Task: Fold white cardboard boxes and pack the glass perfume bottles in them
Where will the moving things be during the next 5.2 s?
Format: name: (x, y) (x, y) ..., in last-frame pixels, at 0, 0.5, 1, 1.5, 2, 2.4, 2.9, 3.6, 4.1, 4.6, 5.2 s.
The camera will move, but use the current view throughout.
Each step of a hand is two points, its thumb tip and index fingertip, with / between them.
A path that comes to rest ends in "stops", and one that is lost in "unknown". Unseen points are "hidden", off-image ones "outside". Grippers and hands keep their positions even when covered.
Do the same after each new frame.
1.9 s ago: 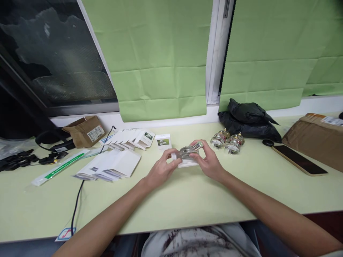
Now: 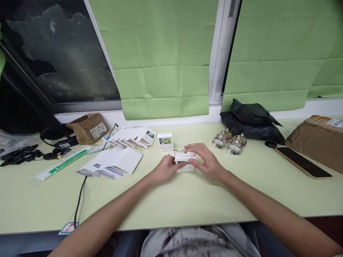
left hand: (187, 162)/(186, 161) (187, 163)/(186, 159) (187, 164)/(187, 160) (186, 164)/(185, 157) (178, 160)/(170, 152) (178, 160)/(175, 152) (178, 161)/(177, 153) (181, 159)/(178, 156) (179, 160)/(176, 151) (179, 161)/(179, 155) (178, 160)/(178, 156)
right hand: (190, 160)/(185, 152) (190, 160)/(186, 152) (193, 157)/(186, 156) (195, 156)/(189, 148) (191, 160)/(187, 154) (191, 161)/(187, 154) (190, 161)/(187, 155) (193, 157)/(186, 154) (192, 157)/(186, 154) (190, 159)/(193, 144) (190, 160)/(192, 150)

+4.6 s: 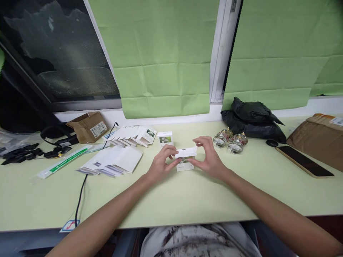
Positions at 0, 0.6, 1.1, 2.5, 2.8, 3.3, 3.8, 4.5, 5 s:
left hand: (179, 160)/(179, 154) (178, 159)/(179, 155) (181, 159)/(177, 154) (190, 174)/(187, 155) (190, 175)/(189, 156) (192, 176)/(187, 153) (192, 179)/(190, 154) (176, 155)/(181, 148) (179, 158)/(180, 153)
right hand: (191, 158)/(194, 143) (190, 159)/(192, 149) (196, 151)/(190, 149) (189, 159)/(190, 155) (189, 159)/(191, 155) (190, 155)/(190, 153) (189, 157)/(192, 153) (190, 158)/(186, 148) (190, 156)/(187, 151)

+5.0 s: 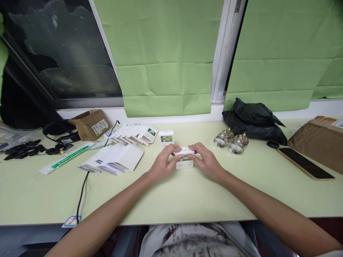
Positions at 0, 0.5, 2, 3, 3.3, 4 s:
white cardboard box with light green picture: (184, 158) (185, 157) (184, 154) (197, 141) (194, 141) (194, 141)
white cardboard box with light green picture: (167, 138) (167, 138) (167, 138) (173, 141) (178, 141) (178, 141)
left hand: (180, 157)/(181, 152) (184, 162)/(181, 152) (184, 159)/(182, 152) (167, 145)/(166, 139) (171, 148)/(171, 139) (172, 148)/(171, 140)
right hand: (191, 155)/(188, 150) (186, 161)/(187, 154) (188, 158)/(189, 153) (200, 145)/(201, 136) (199, 145)/(200, 135) (199, 145)/(197, 139)

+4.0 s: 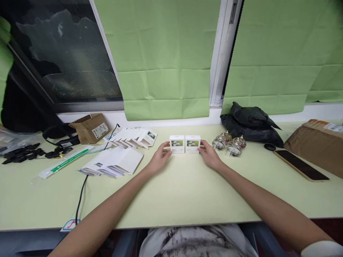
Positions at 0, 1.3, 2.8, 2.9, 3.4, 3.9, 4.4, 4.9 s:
white cardboard box with light green picture: (193, 144) (191, 143) hidden (189, 128) stops
white cardboard box with light green picture: (177, 144) (177, 144) (178, 127) stops
white cardboard box with dark green picture: (150, 137) (150, 137) (150, 137) (150, 137) (150, 137) (151, 136) (166, 141) (185, 147)
left hand: (171, 151)/(171, 143) (174, 152)/(172, 143) (175, 134)/(172, 129) (175, 136)/(173, 131) (175, 154)/(177, 149) (158, 145)/(157, 136) (168, 149)/(165, 144) (176, 157)/(181, 150)

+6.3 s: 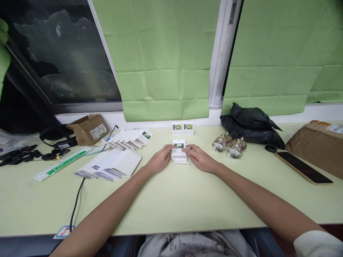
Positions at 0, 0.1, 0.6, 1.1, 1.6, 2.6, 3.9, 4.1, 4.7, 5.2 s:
left hand: (168, 155)/(177, 147) (169, 156)/(178, 148) (173, 158)/(179, 148) (177, 159)/(182, 151) (179, 157)/(184, 151) (175, 159)/(182, 151) (181, 158)/(184, 152) (181, 158)/(183, 152) (180, 157)/(182, 152) (181, 156)/(182, 149)
right hand: (191, 156)/(182, 149) (192, 157)/(182, 150) (188, 160)/(183, 151) (188, 159)/(184, 150) (189, 156)/(186, 149) (192, 156)/(186, 149) (191, 154)/(189, 156) (191, 154)/(190, 156) (190, 154)/(186, 149) (189, 156)/(185, 147)

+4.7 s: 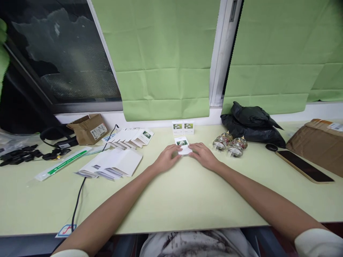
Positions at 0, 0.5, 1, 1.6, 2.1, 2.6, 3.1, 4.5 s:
white cardboard box with dark green picture: (183, 146) (184, 147) (185, 148) (185, 144) (185, 146) (185, 145) (196, 137) (196, 137)
left hand: (181, 156)/(183, 151) (181, 155)/(182, 148) (181, 155)/(182, 148) (179, 153)/(178, 144) (179, 155)/(177, 154) (179, 155)/(179, 155) (177, 156)/(179, 154) (157, 141)/(152, 137)
right hand: (190, 153)/(187, 148) (189, 155)/(186, 146) (190, 156)/(187, 149) (193, 149)/(190, 143) (191, 153)/(192, 147) (191, 151)/(195, 151) (201, 144)/(204, 145) (194, 151)/(197, 154)

